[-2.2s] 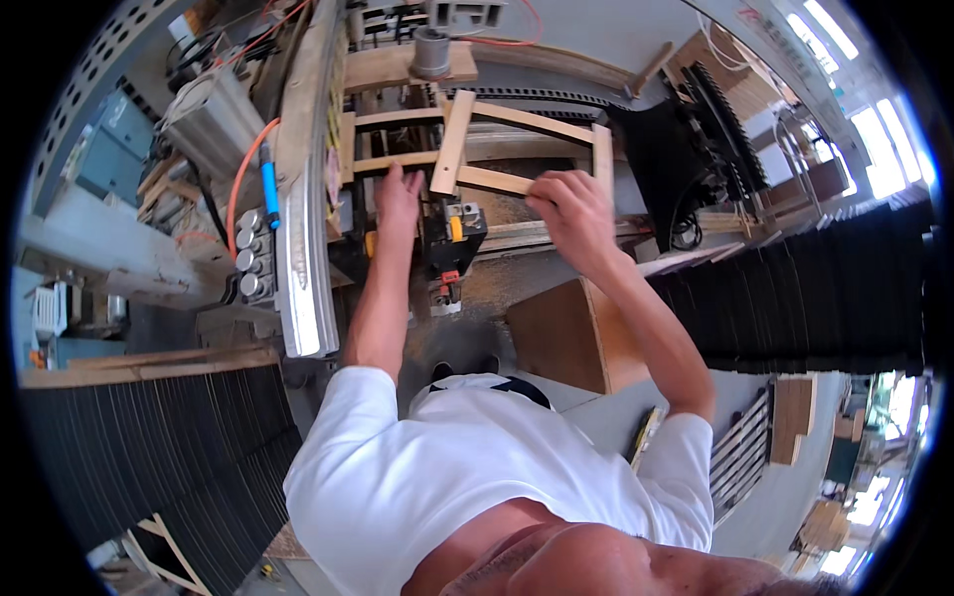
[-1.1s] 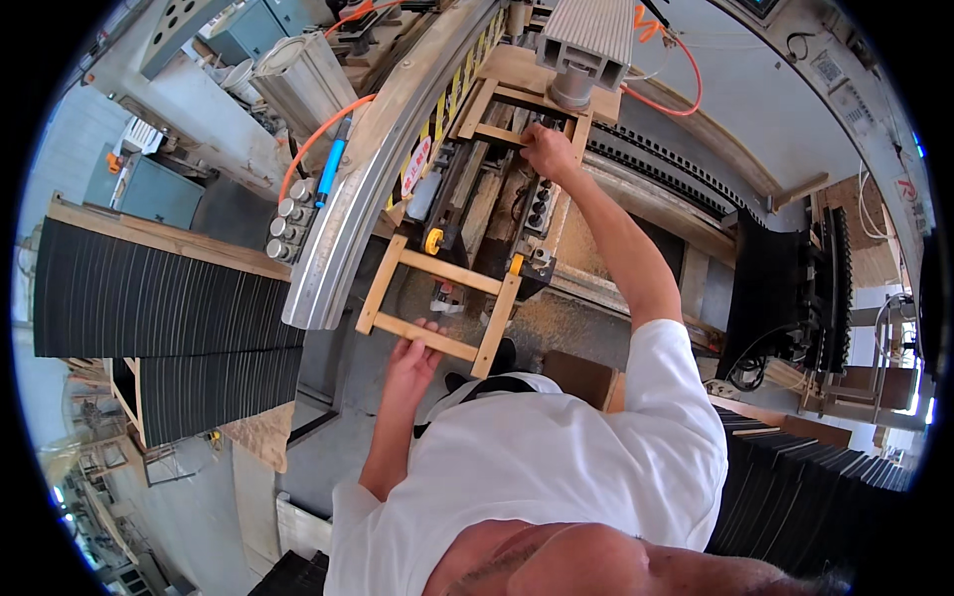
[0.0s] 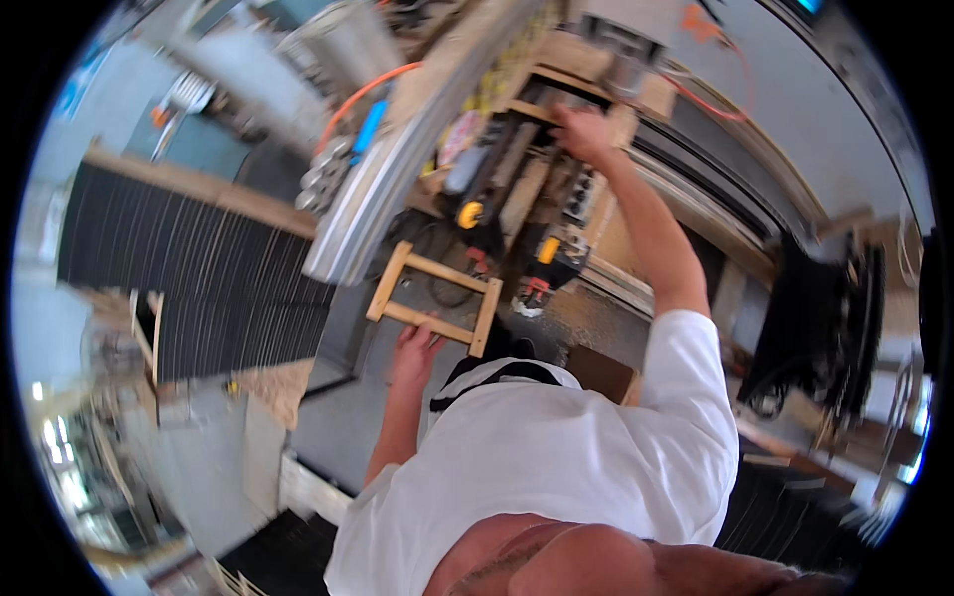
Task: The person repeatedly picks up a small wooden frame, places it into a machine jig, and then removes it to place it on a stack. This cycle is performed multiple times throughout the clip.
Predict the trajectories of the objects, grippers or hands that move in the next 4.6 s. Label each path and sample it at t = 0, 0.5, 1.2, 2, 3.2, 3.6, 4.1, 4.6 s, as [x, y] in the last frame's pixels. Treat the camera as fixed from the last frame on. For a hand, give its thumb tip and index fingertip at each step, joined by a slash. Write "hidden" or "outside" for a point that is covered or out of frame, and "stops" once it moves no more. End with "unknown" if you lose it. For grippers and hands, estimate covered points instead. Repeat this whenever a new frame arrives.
small wooden frame: [435, 298] [324, 345] [157, 307] [142, 321] stops
small wooden frame: [566, 101] [560, 106] [568, 113] [568, 113] [568, 113] [572, 110] [570, 153] [549, 162]
small wooden frame: hidden hidden hidden hidden hidden [686, 366] [612, 189] [556, 149]
left hand: [425, 324]/[428, 312] [318, 380]/[315, 363] [140, 336]/[150, 330] [165, 315]/[154, 301] [534, 227]/[540, 223] [547, 113]/[550, 127] [563, 182]/[566, 176] [527, 183]/[534, 177]
right hand: [556, 132]/[559, 115] [564, 130]/[561, 113] [518, 174]/[525, 159] [652, 363]/[661, 340] unknown

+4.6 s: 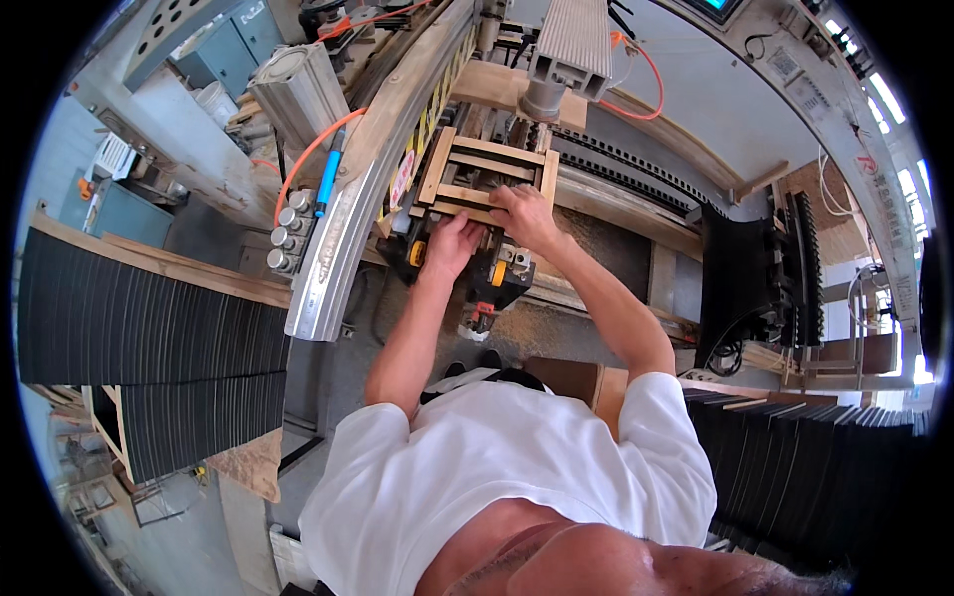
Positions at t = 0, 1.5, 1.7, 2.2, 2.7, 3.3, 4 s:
small wooden frame: [484, 188] [387, 360] [403, 358] [422, 352] [416, 354] [370, 370] [111, 437]
small wooden frame: [489, 174] [491, 133] [489, 132] [485, 134] [482, 136] [486, 132] [466, 164]
left hand: [463, 211]/[468, 204] [370, 387]/[373, 375] [385, 383]/[387, 373] [397, 373]/[401, 365] [393, 375]/[398, 368] [369, 397]/[365, 384] [104, 480]/[105, 466]
right hand: [497, 213]/[499, 201] [481, 161]/[481, 146] [478, 162]/[482, 148] [473, 157]/[466, 149] [471, 164]/[467, 153] [481, 156]/[479, 139] [442, 168]/[446, 161]

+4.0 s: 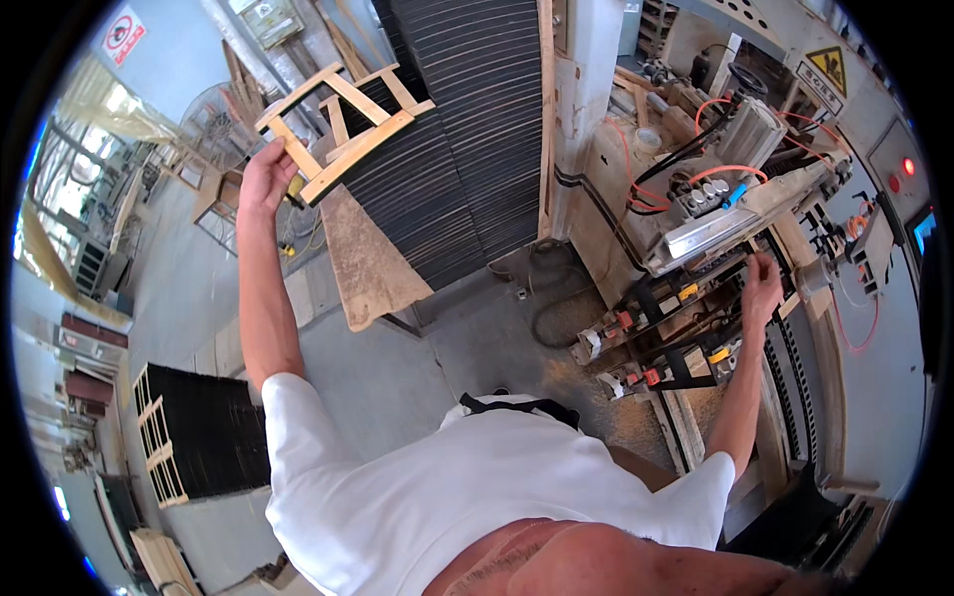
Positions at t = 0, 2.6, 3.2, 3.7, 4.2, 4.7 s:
small wooden frame: [331, 130] [379, 106] stops
small wooden frame: [766, 271] [772, 270] [753, 298] [734, 299] [661, 341] [594, 336]
small wooden frame: hidden hidden [782, 309] [773, 290] [777, 269] [777, 266]
left hand: [278, 139]/[292, 135] [759, 258]/[747, 269] [725, 304]/[732, 302] [712, 301]/[716, 295] [611, 350]/[617, 337] [556, 344]/[561, 336]

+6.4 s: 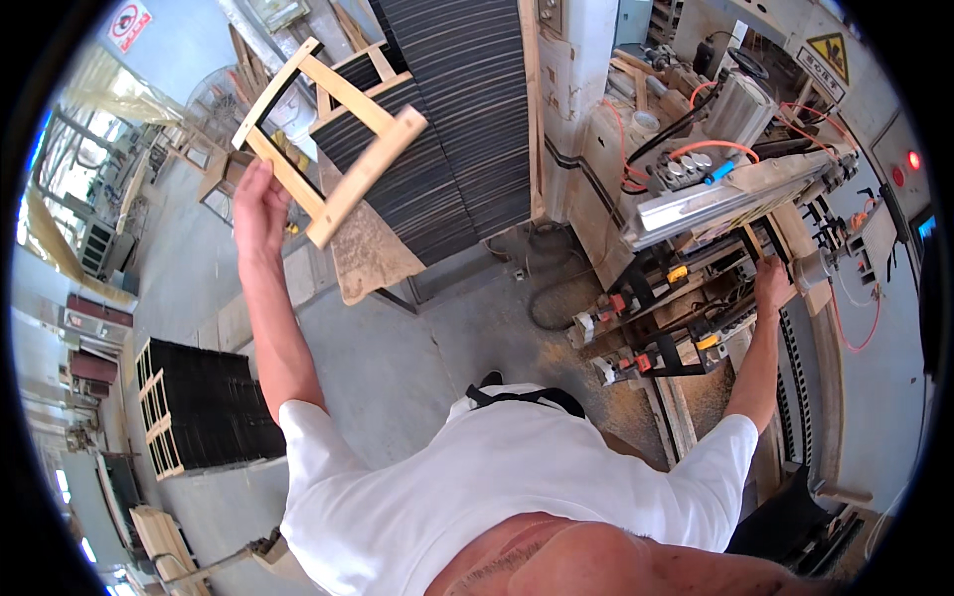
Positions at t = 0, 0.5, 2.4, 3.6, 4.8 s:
small wooden frame: [325, 142] [367, 77] [355, 77] stops
small wooden frame: [768, 250] [770, 259] [770, 259] [770, 259] [753, 273]
small wooden frame: hidden hidden hidden [844, 320] [792, 321]
left hand: [265, 162]/[277, 150] [323, 82]/[317, 89] [647, 346]/[652, 347] [598, 355]/[591, 348] [727, 281]/[732, 280]
right hand: [760, 260]/[768, 260] [702, 310]/[707, 308] unknown

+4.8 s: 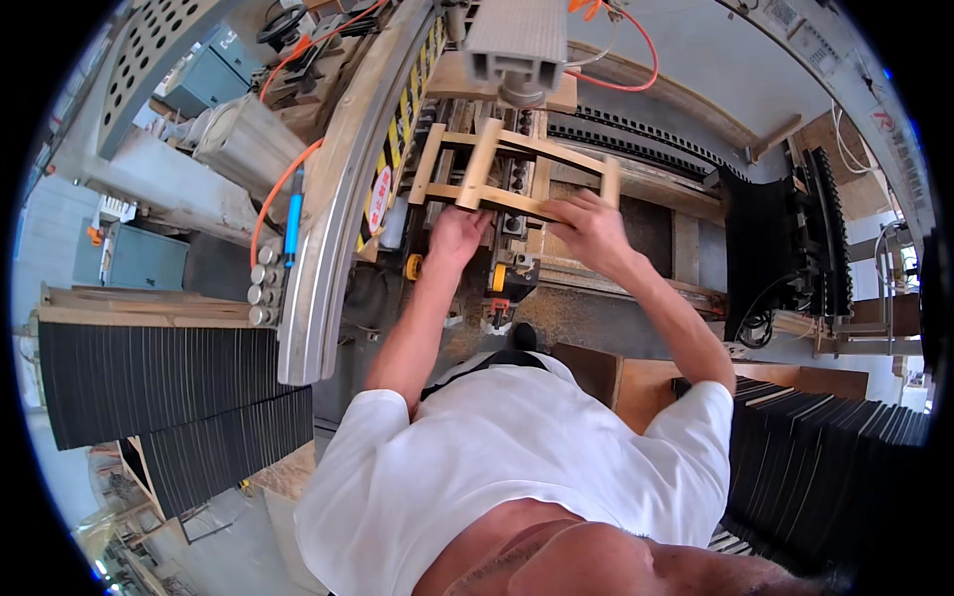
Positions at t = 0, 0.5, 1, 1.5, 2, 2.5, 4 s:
small wooden frame: [470, 168] [465, 207] [434, 337] [412, 365] [416, 362] [371, 394] [137, 496]
small wooden frame: [540, 176] [481, 156] [474, 123] [475, 122] [472, 122] [466, 121] [486, 120]
left hand: [463, 195]/[468, 186] [467, 230]/[468, 217] [427, 371]/[424, 353] [406, 392]/[407, 377] [410, 387]/[413, 376] [377, 412]/[367, 398] [154, 467]/[134, 453]
right hand: [565, 226]/[557, 206] [495, 199]/[483, 181] [480, 159]/[473, 138] [475, 156]/[467, 135] [469, 156]/[465, 138] [473, 151]/[461, 127] [471, 379]/[469, 370]

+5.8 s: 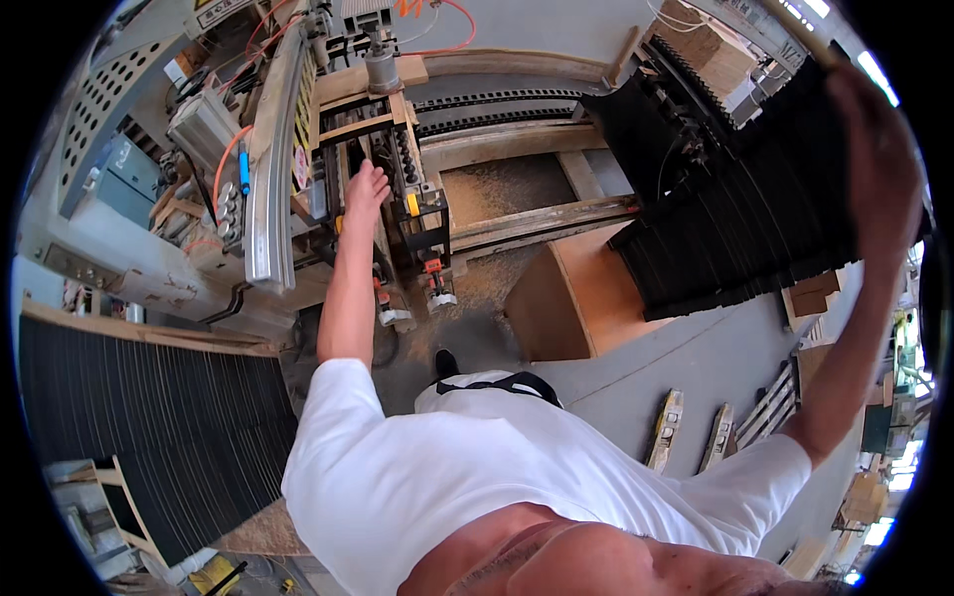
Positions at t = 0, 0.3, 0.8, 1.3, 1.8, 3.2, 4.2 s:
small wooden frame: [359, 118] [358, 121] [366, 163] [364, 185] [376, 278] [373, 324] [161, 586]
small wooden frame: [797, 33] [564, 124] [387, 145] [361, 146] [348, 123] [342, 122] [336, 124]
left hand: [366, 161]/[373, 167] [343, 129]/[348, 138] [370, 193]/[369, 186] [365, 210]/[365, 202] [378, 321]/[372, 308] [382, 347]/[379, 343] outside
right hand: [846, 113]/[852, 89] [577, 186]/[576, 174] [390, 174]/[395, 169] [380, 172]/[377, 162] [361, 143]/[359, 136] [352, 144]/[342, 129] [333, 131]/[331, 118]

